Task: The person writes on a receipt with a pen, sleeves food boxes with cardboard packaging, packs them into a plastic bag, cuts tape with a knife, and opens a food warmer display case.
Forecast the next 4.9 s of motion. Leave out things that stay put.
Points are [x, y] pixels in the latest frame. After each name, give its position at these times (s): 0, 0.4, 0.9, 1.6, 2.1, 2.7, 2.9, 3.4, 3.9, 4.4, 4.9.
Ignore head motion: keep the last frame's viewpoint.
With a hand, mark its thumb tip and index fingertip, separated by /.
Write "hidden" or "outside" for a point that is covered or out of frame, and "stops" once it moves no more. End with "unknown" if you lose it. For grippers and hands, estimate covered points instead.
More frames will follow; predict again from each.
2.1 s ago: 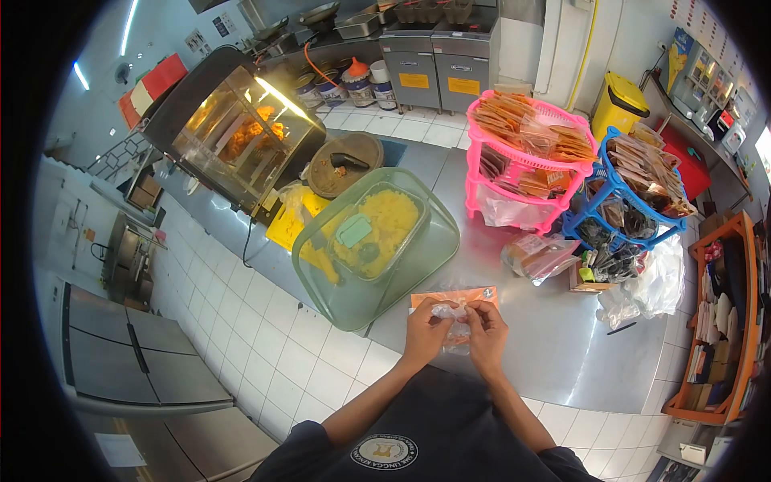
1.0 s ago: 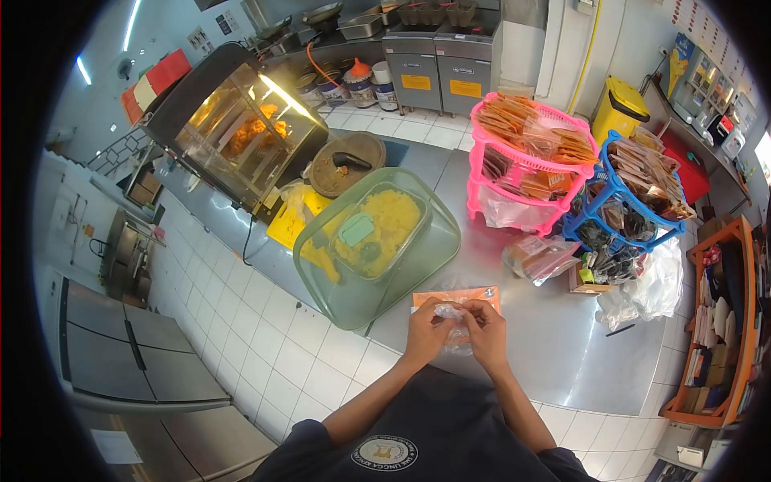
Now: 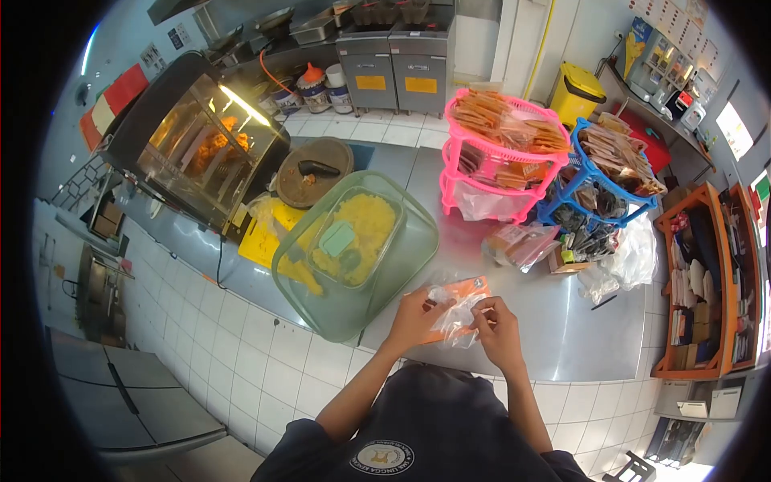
plastic-wrapped pack of orange cardboard sleeves: [455, 310] [449, 310] [450, 307] [446, 310] [445, 309] [436, 311] [432, 310] [432, 314] [435, 312] [426, 312] [433, 304]
green translucent food cover: [354, 254] [354, 254] [354, 254] [354, 254] [354, 254] [364, 255] [371, 253] [370, 245] stops
large knife with yellow handle: [284, 253] [284, 253] [284, 253] [284, 253] [284, 253] [284, 253] [284, 253] [284, 253] [281, 252] [257, 277] [405, 277]
left hand: [451, 303]/[446, 300] [449, 306]/[445, 301] [443, 315]/[448, 307] [438, 327]/[446, 315] [441, 321]/[445, 310] [277, 286]/[289, 289] [294, 294]/[313, 289] [307, 301]/[316, 310] [294, 265]/[285, 271] [263, 301]/[265, 305] [389, 341]/[391, 361]
right hand: [475, 314]/[478, 313] [458, 318]/[462, 313] [453, 315]/[459, 315] [452, 319]/[458, 317] [452, 315]/[459, 315] [458, 305]/[462, 313] [454, 301]/[459, 311] [454, 298]/[460, 311] [456, 298]/[462, 311] [465, 298]/[467, 308] [387, 334]/[381, 332]

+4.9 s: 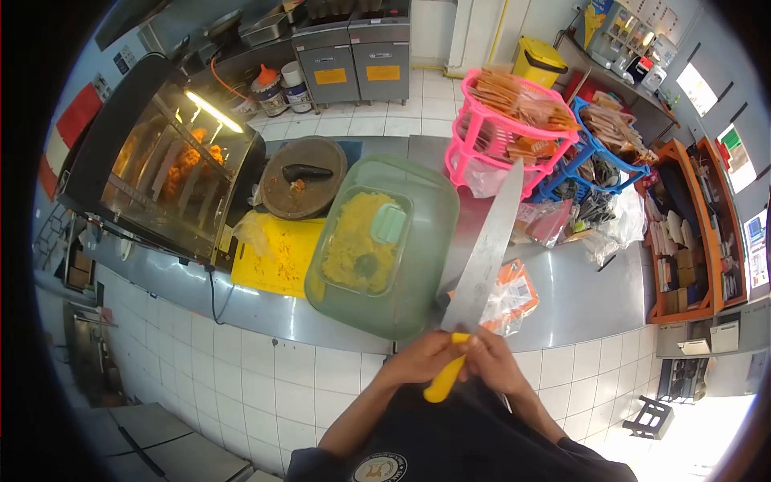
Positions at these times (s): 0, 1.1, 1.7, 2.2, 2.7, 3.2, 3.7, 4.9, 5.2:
plastic-wrapped pack of orange cardboard sleeves: [504, 298] [500, 305] [494, 302] [489, 301] stops
large knife with yellow handle: [477, 277] [531, 277] [502, 284] [494, 287] [513, 273] [506, 275] [504, 278] [516, 305] [533, 285]
left hand: [470, 345]/[470, 364] [505, 315]/[496, 314] [502, 322]/[501, 318] [498, 324]/[495, 315] [503, 312]/[493, 307] [491, 310]/[495, 298] stops
right hand: [466, 339]/[453, 338] [553, 312]/[549, 318] [529, 329]/[529, 327] [516, 336]/[523, 333] [530, 332]/[534, 334] [521, 332]/[523, 339] [519, 331]/[521, 341] [530, 339]/[529, 354] [548, 325]/[543, 336]

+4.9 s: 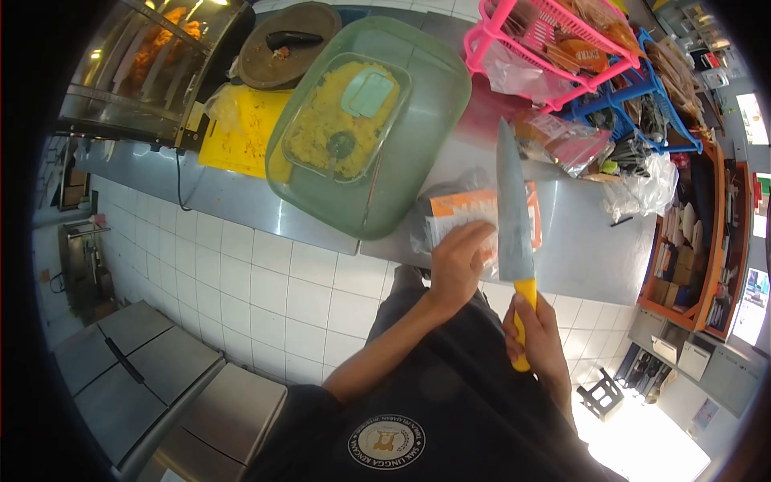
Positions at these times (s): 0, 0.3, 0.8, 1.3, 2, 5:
large knife with yellow handle: [516, 239] [547, 219] [615, 181] [446, 144] [212, 173] [204, 163]
left hand: [474, 240]/[488, 225] [478, 237]/[487, 221] [495, 193]/[505, 195] [511, 302]/[500, 259] [322, 350]/[325, 347] [114, 220]/[113, 216]
right hand: [520, 290]/[514, 308] [549, 280]/[539, 291] [592, 255]/[581, 262] [527, 271]/[512, 263] [238, 224]/[243, 196] [126, 171]/[129, 171]

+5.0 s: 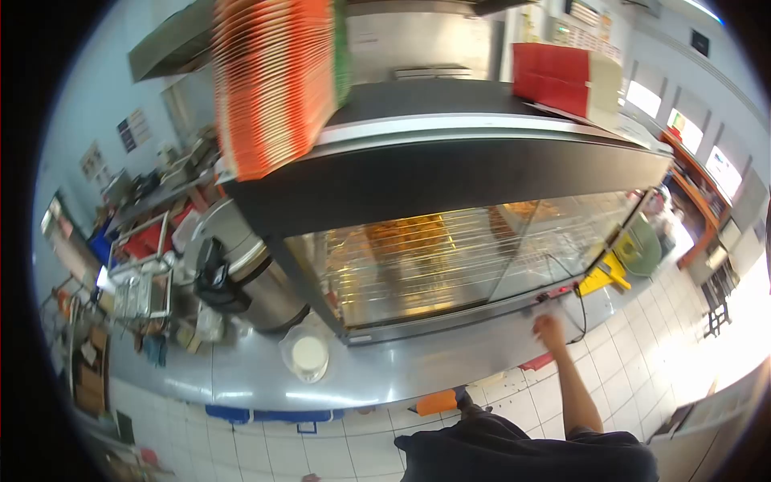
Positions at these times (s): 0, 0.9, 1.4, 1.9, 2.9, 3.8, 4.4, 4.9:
sliding glass door of food warmer: [566, 245] [578, 235] [537, 238] [490, 247] [490, 247] [527, 243] [565, 237] [543, 249]
left hand: [323, 474]/[318, 470] [460, 434]/[455, 438] [475, 388]/[469, 397] [473, 414]/[471, 420] [548, 289]/[533, 278] [585, 271]/[569, 247] [615, 270]/[605, 240] [552, 338]/[546, 331]
right hand: [536, 325]/[533, 327] [612, 233]/[615, 230] [592, 248]/[588, 239] [556, 202]/[549, 197] [562, 211]/[557, 204] [671, 279]/[676, 273] [675, 262]/[673, 269] [567, 320]/[570, 323]

